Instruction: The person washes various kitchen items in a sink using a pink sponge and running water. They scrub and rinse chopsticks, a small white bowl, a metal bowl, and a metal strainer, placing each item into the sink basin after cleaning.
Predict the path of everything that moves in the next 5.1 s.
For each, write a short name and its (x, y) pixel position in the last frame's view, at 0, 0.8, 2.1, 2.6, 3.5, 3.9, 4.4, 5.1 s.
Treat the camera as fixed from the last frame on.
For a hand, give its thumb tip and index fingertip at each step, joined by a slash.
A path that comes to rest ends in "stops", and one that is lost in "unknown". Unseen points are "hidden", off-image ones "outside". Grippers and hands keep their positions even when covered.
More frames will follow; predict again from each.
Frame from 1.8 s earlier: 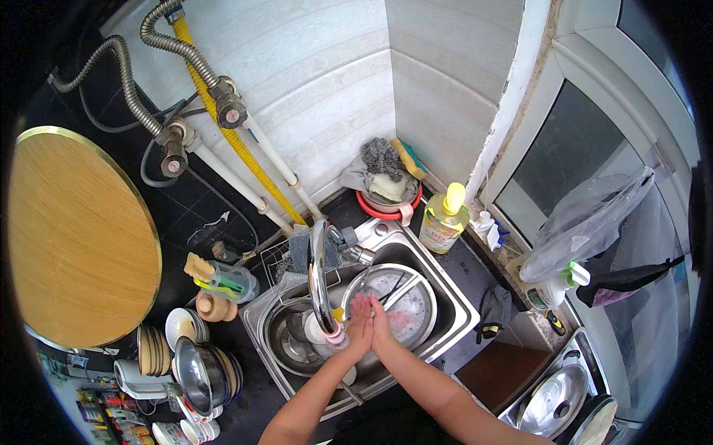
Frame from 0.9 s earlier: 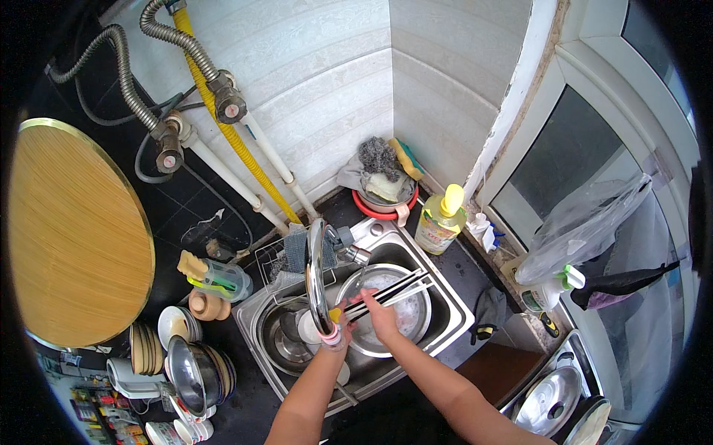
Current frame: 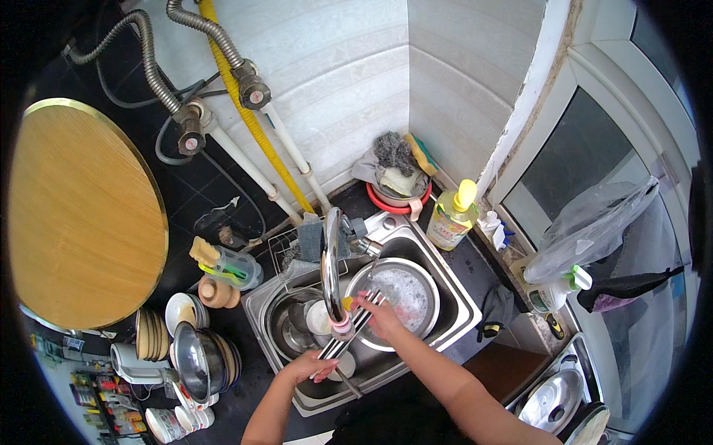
bundle of black and white chopsticks: (348, 332) (344, 341) (353, 329) (358, 315) (386, 303) (390, 297) (390, 299) (349, 328)
left hand: (338, 361)/(332, 366) (334, 365)/(340, 363) (341, 350)/(341, 342) (360, 298)/(352, 287) (346, 318)/(350, 309) (339, 305)/(348, 301) (334, 304)/(340, 304) (343, 352)/(343, 357)
right hand: (361, 299)/(358, 294) (368, 283)/(359, 291) (355, 310)/(339, 310) (361, 299)/(346, 294) (399, 283)/(389, 294) (398, 277)/(390, 288) (397, 283)/(387, 289) (345, 311)/(336, 311)

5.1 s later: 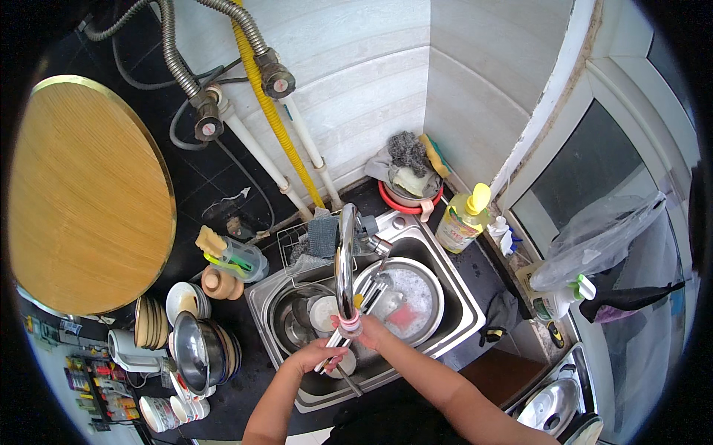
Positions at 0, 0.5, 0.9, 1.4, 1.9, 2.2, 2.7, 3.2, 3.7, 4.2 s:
bundle of black and white chopsticks: (352, 326) (343, 345) (338, 352) (341, 352) (341, 353) (340, 352) (351, 339) (356, 322) (368, 311) (380, 306)
left hand: (346, 350)/(345, 354) (340, 366)/(345, 366) (336, 371)/(343, 370) (339, 373)/(341, 372) (338, 371)/(343, 372) (345, 367)/(345, 366) (353, 361)/(358, 356) (359, 308)/(349, 298) (367, 300)/(360, 293) (377, 310)/(361, 290)
right hand: (350, 308)/(340, 308) (367, 295)/(361, 298) (359, 305)/(351, 299) (359, 304)/(350, 298) (361, 298)/(349, 293) (357, 299)/(348, 290) (352, 308)/(336, 310) (365, 301)/(345, 301) (369, 295)/(354, 293) (386, 291)/(374, 298)

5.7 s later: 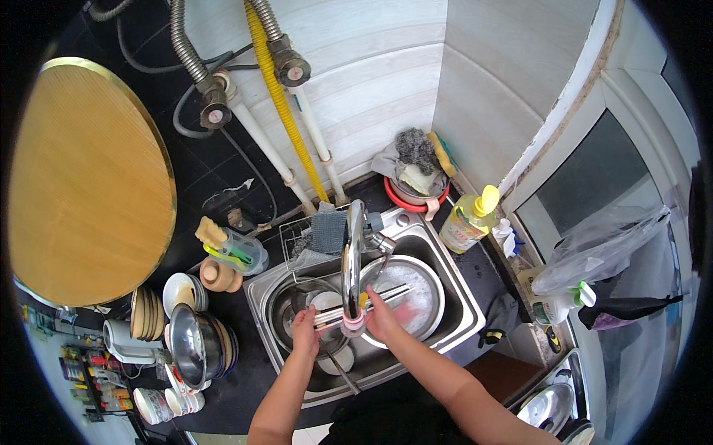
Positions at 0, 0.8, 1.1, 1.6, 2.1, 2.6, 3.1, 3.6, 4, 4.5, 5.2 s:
bundle of black and white chopsticks: (361, 306) (359, 324) (342, 334) (335, 353) (341, 351) (344, 352) (341, 350) (340, 348) (343, 343) (352, 326) (349, 324)
left hand: (311, 305)/(316, 311) (346, 330)/(356, 341) (343, 354)/(342, 357) (332, 363)/(342, 368) (336, 365)/(342, 364) (339, 371)/(345, 365) (337, 371)/(347, 364) (338, 369)/(346, 361) (338, 363)/(346, 356) (346, 352)/(355, 343) (341, 348)/(351, 337)
right hand: (371, 286)/(363, 295) (365, 295)/(354, 302) (354, 302)/(348, 301) (360, 303)/(355, 299) (367, 299)/(359, 292) (364, 300)/(356, 284) (361, 302)/(354, 287) (363, 304)/(352, 289) (364, 294)/(353, 287) (357, 297)/(349, 292) (356, 294)/(347, 289)

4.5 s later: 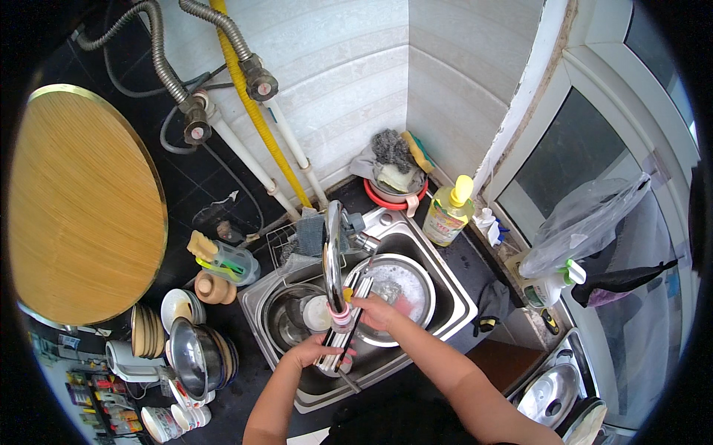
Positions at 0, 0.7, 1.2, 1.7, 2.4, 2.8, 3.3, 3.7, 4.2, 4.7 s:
bundle of black and white chopsticks: (345, 326) (342, 324) (337, 329) (370, 299) (407, 285) (378, 295) (332, 315) (330, 322) (341, 324) (353, 312)
left hand: (342, 352)/(351, 343) (337, 348)/(346, 338) (333, 347)/(344, 339) (328, 312)/(342, 317) (360, 284)/(365, 289) (316, 280)/(329, 297) (280, 313)/(292, 321) (292, 327)/(302, 335) (313, 330)/(321, 337) (318, 323)/(329, 325)
right hand: (347, 296)/(339, 292) (346, 294)/(337, 290) (344, 295)/(336, 296) (383, 273)/(374, 273) (428, 269)/(425, 263) (396, 283)/(391, 279) (367, 292)/(359, 287) (361, 293)/(344, 294) (359, 297)/(351, 293) (374, 285)/(363, 282)

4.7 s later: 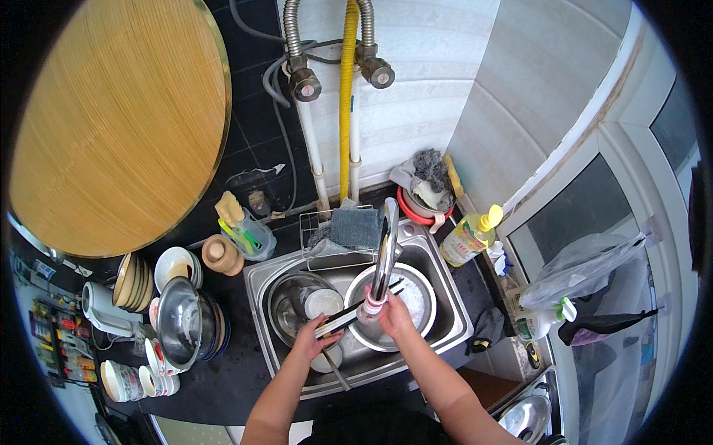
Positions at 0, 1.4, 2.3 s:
bundle of black and white chopsticks: (359, 310) (391, 294) (350, 321)
left hand: (321, 314)/(330, 319) (347, 300)/(353, 301) (341, 350)/(337, 345)
right hand: (386, 288)/(375, 283) (419, 275)/(413, 267) (369, 282)/(370, 294)

